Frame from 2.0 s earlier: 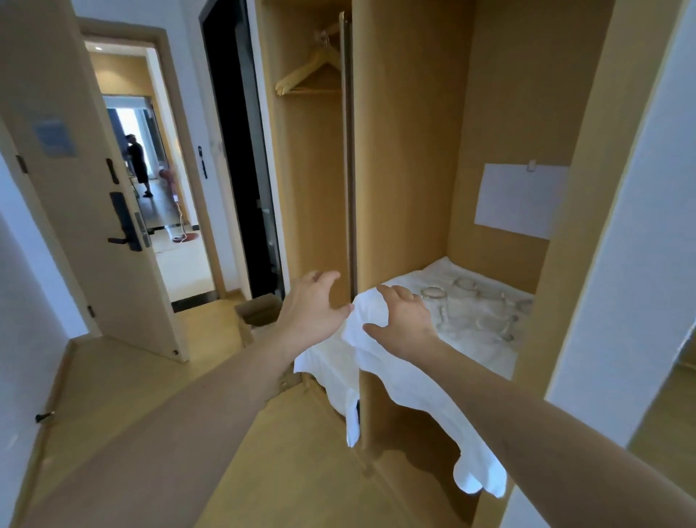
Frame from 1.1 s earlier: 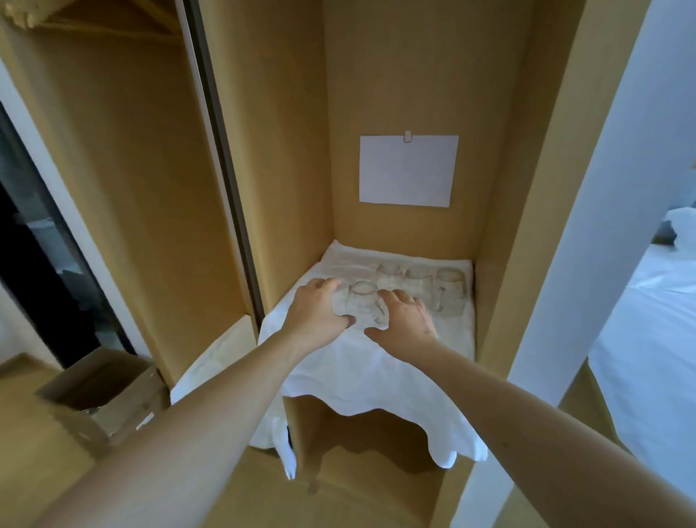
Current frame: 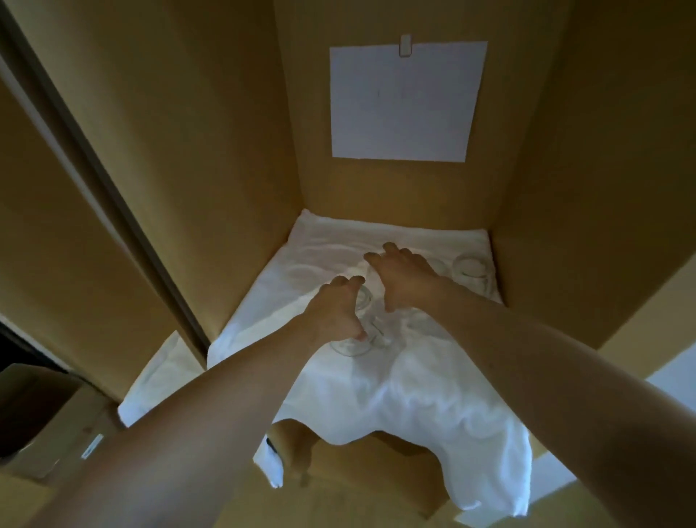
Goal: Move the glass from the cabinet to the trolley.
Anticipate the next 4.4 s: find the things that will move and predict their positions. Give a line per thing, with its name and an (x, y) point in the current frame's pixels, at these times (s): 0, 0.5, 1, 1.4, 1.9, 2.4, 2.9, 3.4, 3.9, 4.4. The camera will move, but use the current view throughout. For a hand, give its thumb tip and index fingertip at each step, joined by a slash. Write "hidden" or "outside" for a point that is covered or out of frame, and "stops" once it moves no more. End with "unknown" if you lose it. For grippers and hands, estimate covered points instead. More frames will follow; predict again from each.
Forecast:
dimpled glass mug: (356, 322) (334, 324) (306, 244) (312, 177) (327, 181) (359, 201) (509, 249) outside hidden hidden
tall clear glass tumbler: (377, 283) (376, 292) (388, 223) (437, 173) (448, 203) (497, 242) outside outside hidden hidden
left hand: (368, 340)/(360, 278) (341, 340)/(351, 282) (317, 267)/(301, 217) (320, 168)/(290, 168) (325, 163)/(343, 183) (368, 182)/(394, 205) (519, 230)/(556, 252) outside unknown
right hand: (391, 306)/(369, 260) (390, 291)/(369, 264) (379, 247)/(399, 210) (397, 190)/(466, 202) (400, 217)/(453, 220) (428, 250)/(501, 256) (591, 311)/outside unknown

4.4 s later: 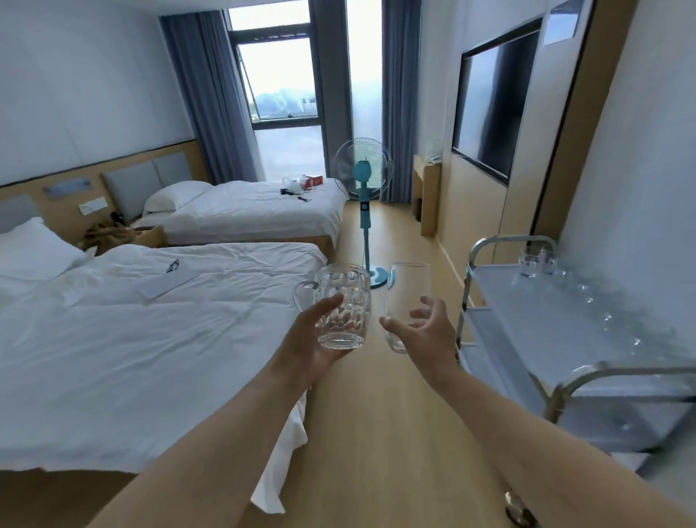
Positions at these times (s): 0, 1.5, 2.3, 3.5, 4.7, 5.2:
dimpled glass mug: (341, 306) (449, 253) (477, 260) (530, 287) (521, 301) (523, 290)
tall clear glass tumbler: (408, 305) (494, 257) (505, 268) (559, 287) (551, 295) (552, 293)
left hand: (347, 301)/(359, 303) (457, 234)/(458, 247) (479, 240)/(481, 252) (533, 273)/(525, 268) (499, 290)/(514, 275) (507, 272)/(538, 268)
right hand: (381, 316)/(419, 298) (475, 254)/(502, 256) (489, 261)/(513, 272) (537, 282)/(562, 294) (531, 289)/(555, 300) (532, 286)/(557, 299)

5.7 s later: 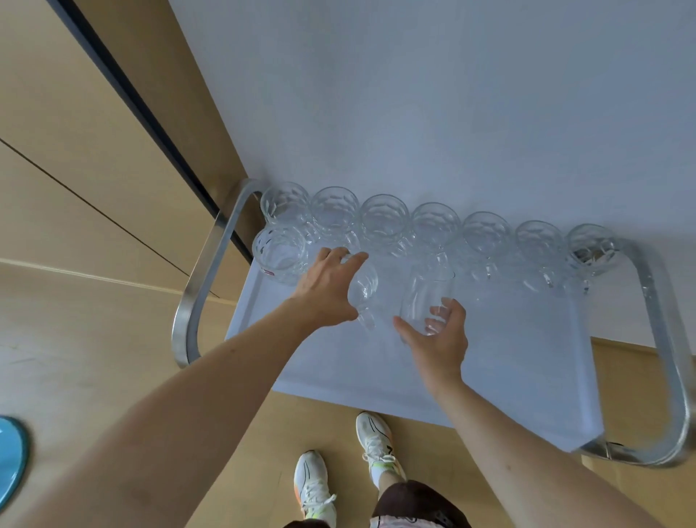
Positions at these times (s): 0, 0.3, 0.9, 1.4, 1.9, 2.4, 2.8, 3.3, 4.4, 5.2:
dimpled glass mug: (355, 285) (346, 266) (342, 258) (340, 246) stops
tall clear glass tumbler: (427, 299) (429, 294) (417, 285) (404, 290) (403, 349) (427, 467) (420, 522) (387, 467) (378, 368) (304, 310)
left hand: (352, 311)/(362, 249) (350, 290)/(353, 232) (351, 283)/(340, 228) (346, 286)/(333, 236) (331, 347)/(319, 293) (335, 457)/(313, 398) (345, 517)/(323, 457) (348, 461)/(335, 419) (344, 358)/(336, 336) (307, 338)/(297, 325)
right hand: (395, 316)/(439, 299) (397, 312)/(440, 296) (386, 305)/(428, 287) (369, 307)/(419, 285) (361, 365)/(424, 337) (380, 482)/(436, 446) outside/(427, 502) (358, 482)/(395, 456) (358, 369)/(389, 352) (290, 314)/(314, 296)

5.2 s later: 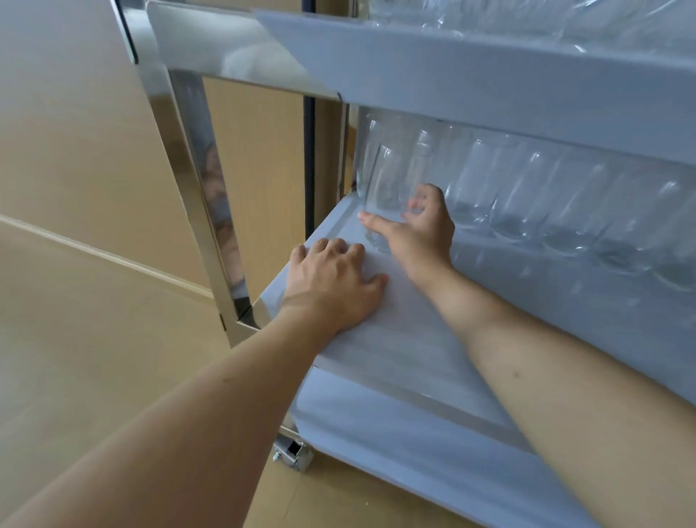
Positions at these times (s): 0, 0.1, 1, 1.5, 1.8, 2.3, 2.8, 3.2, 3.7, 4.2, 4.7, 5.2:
tall clear glass tumbler: (393, 196) (385, 188) (368, 174) (367, 183) hidden hidden hidden hidden hidden hidden hidden hidden
left hand: (380, 270)/(357, 258) (381, 269)/(358, 260) (379, 268)/(356, 267) (380, 270)/(355, 267) (391, 282)/(367, 257) (472, 344)/(406, 267) unknown
right hand: (358, 213)/(407, 192) (351, 208)/(398, 188) (336, 197)/(387, 174) (392, 235)/(423, 214) (411, 302)/(438, 277) (565, 440)/(567, 313) unknown

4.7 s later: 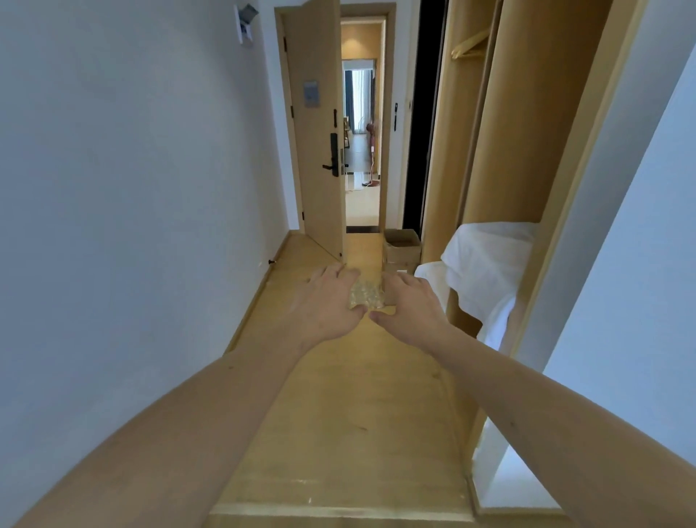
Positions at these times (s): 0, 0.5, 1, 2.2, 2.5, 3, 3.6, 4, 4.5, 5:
tall clear glass tumbler: hidden hidden hidden (561, 253) (561, 253) (561, 253) (561, 253) (558, 247) (523, 252) (549, 229)
dimpled glass mug: hidden hidden hidden (588, 269) (588, 269) (588, 269) (588, 269) (583, 270) (563, 283) (565, 265)
left hand: (365, 306)/(356, 269) (362, 259)/(361, 234) (356, 229)/(362, 212) (457, 221)/(463, 209) (482, 223)/(492, 212) (508, 227)/(527, 217) (539, 248)/(576, 229) (538, 247)/(562, 236) (504, 250)/(531, 247) (528, 234)/(537, 220)
right hand: (368, 311)/(383, 275) (376, 271)/(392, 249) (366, 237)/(382, 218) (461, 229)/(481, 218) (484, 231)/(507, 222) (506, 235)/(536, 231) (566, 246)/(603, 241) (563, 248)/(597, 252) (548, 269)/(583, 259) (543, 247)/(585, 253)

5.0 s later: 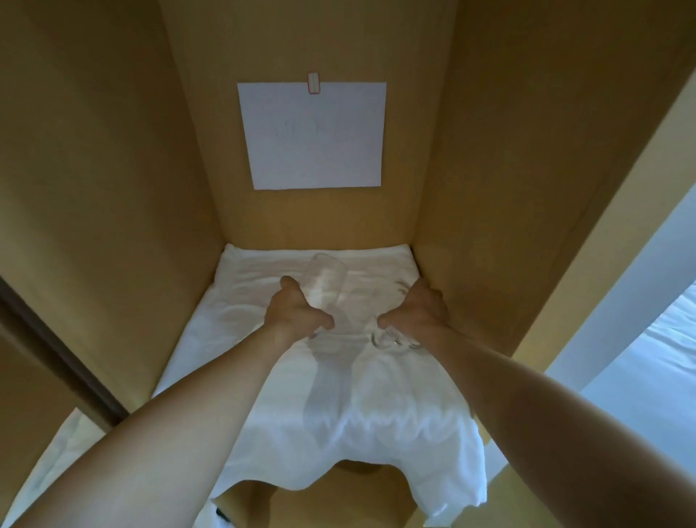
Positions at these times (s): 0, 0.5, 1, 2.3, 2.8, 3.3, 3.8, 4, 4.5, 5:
tall clear glass tumbler: (322, 288) (281, 221) (293, 257) outside outside outside hidden hidden hidden hidden
dimpled glass mug: (398, 316) (379, 255) (422, 298) hidden hidden hidden hidden hidden hidden hidden
left hand: (336, 323)/(300, 290) (311, 261)/(259, 221) (322, 320)/(272, 272) outside unknown
right hand: (378, 322)/(415, 288) (352, 276)/(413, 238) (373, 338)/(464, 278) unknown

